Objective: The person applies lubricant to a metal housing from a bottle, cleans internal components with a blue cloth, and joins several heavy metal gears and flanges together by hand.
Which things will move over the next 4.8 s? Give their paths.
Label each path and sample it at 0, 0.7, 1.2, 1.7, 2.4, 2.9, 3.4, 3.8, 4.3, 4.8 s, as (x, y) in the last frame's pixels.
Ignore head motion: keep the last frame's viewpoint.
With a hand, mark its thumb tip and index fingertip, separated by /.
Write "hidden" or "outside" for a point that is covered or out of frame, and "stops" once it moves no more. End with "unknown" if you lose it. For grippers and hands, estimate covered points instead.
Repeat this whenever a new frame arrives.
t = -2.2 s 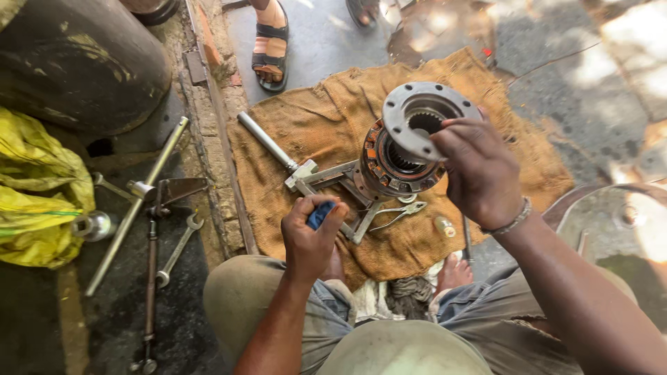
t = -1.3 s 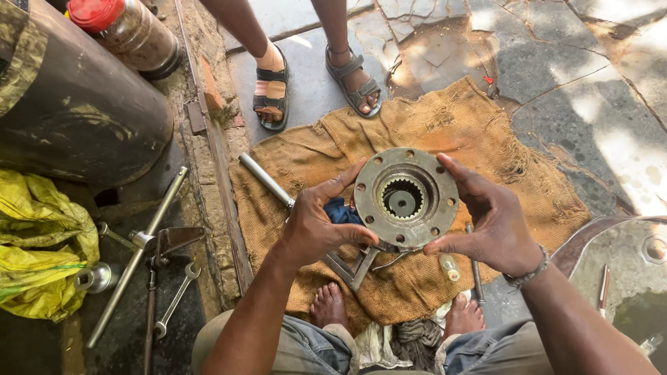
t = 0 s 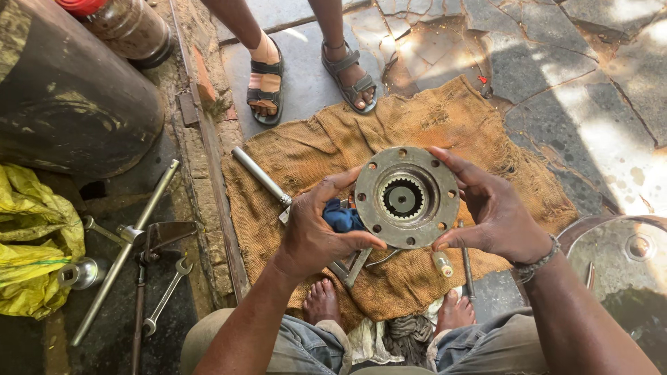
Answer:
round splined metal flange: (405, 197) (406, 198) (405, 196) (405, 195) (408, 201) (407, 201) (407, 204) (405, 207) stops
left hand: (381, 249)/(363, 171) (372, 245)/(362, 166) (365, 231)/(364, 162) (370, 241)/(363, 166) (370, 228)/(368, 185) (363, 205)/(363, 175) (361, 199)/(361, 174) (359, 197)/(361, 176) (355, 189)/(358, 173) (356, 204)/(357, 180)
right hand: (442, 245)/(434, 153) (433, 255)/(443, 158) (417, 255)/(453, 169) (429, 251)/(443, 158) (414, 268)/(446, 154) (456, 185)/(444, 171) (456, 201)/(455, 186) (454, 209)/(453, 192) (452, 210)/(446, 182) (449, 210)/(440, 173)

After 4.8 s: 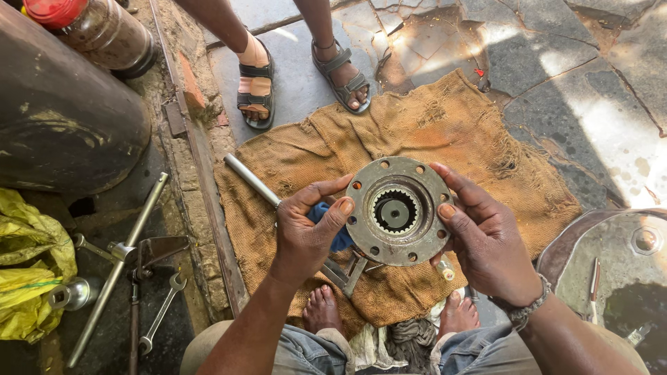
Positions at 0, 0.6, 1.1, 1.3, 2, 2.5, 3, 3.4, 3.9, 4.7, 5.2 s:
blue cloth: (330, 225) (338, 227) (338, 225) (338, 225) (330, 223) (333, 235) (338, 256) (335, 251) (334, 224) (337, 198) (321, 209)
left hand: (349, 206)/(349, 181) (357, 209)/(349, 191) (360, 221)/(344, 197) (360, 215)/(348, 192) (362, 239)/(348, 175) (374, 270)/(354, 168) (367, 271)/(365, 170) (363, 270)/(362, 172) (363, 262)/(357, 171) (362, 247)/(347, 159) (322, 201)/(312, 187)
right hand: (444, 207)/(433, 170) (443, 193)/(432, 164) (436, 179)/(429, 157) (439, 189)/(436, 164) (432, 220)/(428, 156) (409, 273)/(426, 154) (408, 284)/(438, 171) (400, 283)/(435, 169) (410, 275)/(426, 159) (411, 262)/(428, 155) (455, 201)/(461, 147)

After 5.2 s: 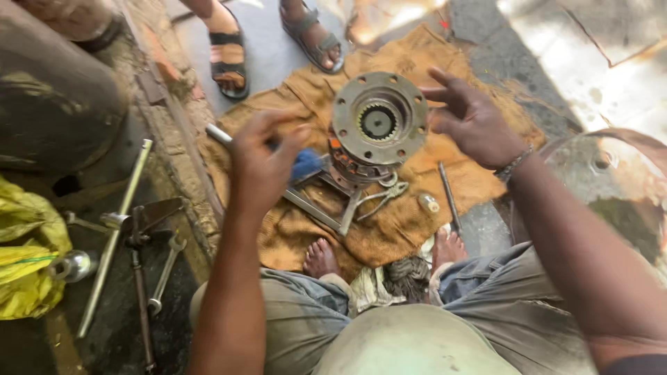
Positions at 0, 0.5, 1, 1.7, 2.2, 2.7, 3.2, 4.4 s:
round splined metal flange: (379, 118) (379, 118) (379, 118) (369, 123) (373, 104) (378, 94) (401, 89) (364, 103)
blue cloth: (305, 165) (292, 242) (330, 242) (346, 249) stops
dark metal rod: (448, 198) (450, 210) (450, 187) (453, 33) (491, 110) (442, 195) (442, 195) (434, 198)
small clear lubricant bottle: (428, 203) (428, 203) (428, 203) (428, 203) (428, 203) (399, 228) (490, 197) (497, 215)
left hand: (304, 133)/(294, 123) (293, 190)/(290, 200) (332, 216)/(320, 195) (339, 143)/(324, 123) (338, 138)/(322, 118) (325, 155)/(317, 118) (331, 146)/(319, 116) (320, 157)/(317, 133)
right hand: (430, 123)/(432, 75) (446, 229)/(456, 222) (448, 183)/(451, 195) (439, 40)/(446, 30) (487, 103)/(488, 108) (406, 223)/(401, 216) (465, 199)/(488, 204) (426, 212)/(437, 209)

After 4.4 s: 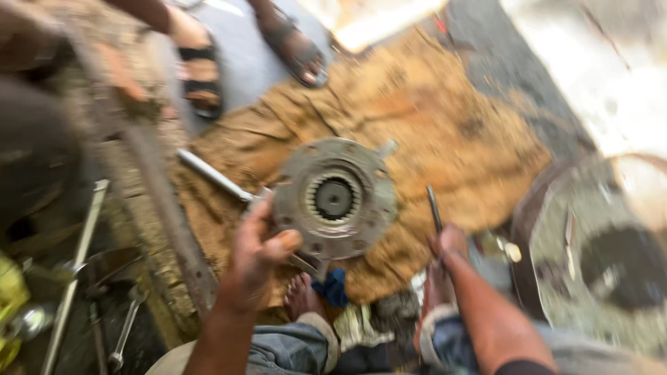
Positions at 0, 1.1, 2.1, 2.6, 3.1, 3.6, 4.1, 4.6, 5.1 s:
round splined metal flange: (333, 198) (354, 199) (357, 196) (362, 199) (359, 201) (359, 205) (359, 202) stops
dark metal rod: (438, 224) (487, 73) (379, 290) (555, 229) (438, 64) (306, 137) (428, 209) (528, 225) (509, 164)
left hand: (289, 234)/(293, 184) (322, 226)/(298, 172) (328, 225)/(307, 174) (328, 223)/(313, 174) (327, 224)/(310, 176) (330, 224)/(314, 176) (327, 224)/(316, 180) (325, 221)/(312, 172) (331, 209)/(326, 167)
right hand: (429, 234)/(440, 230) (517, 53)/(540, 13) (390, 221)/(394, 207) (535, 165)/(532, 149) (415, 68)/(416, 65) (317, 119)/(332, 111) (350, 194)/(351, 190) (455, 180)/(455, 175) (526, 129)/(519, 128)

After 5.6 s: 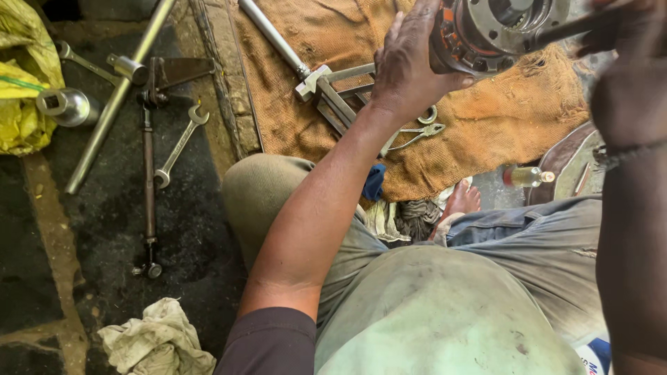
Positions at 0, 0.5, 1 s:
left hand: (470, 88)/outside (490, 79)/outside (495, 80)/outside
right hand: (653, 39)/(616, 42) (655, 0)/(609, 16) outside/(584, 9)

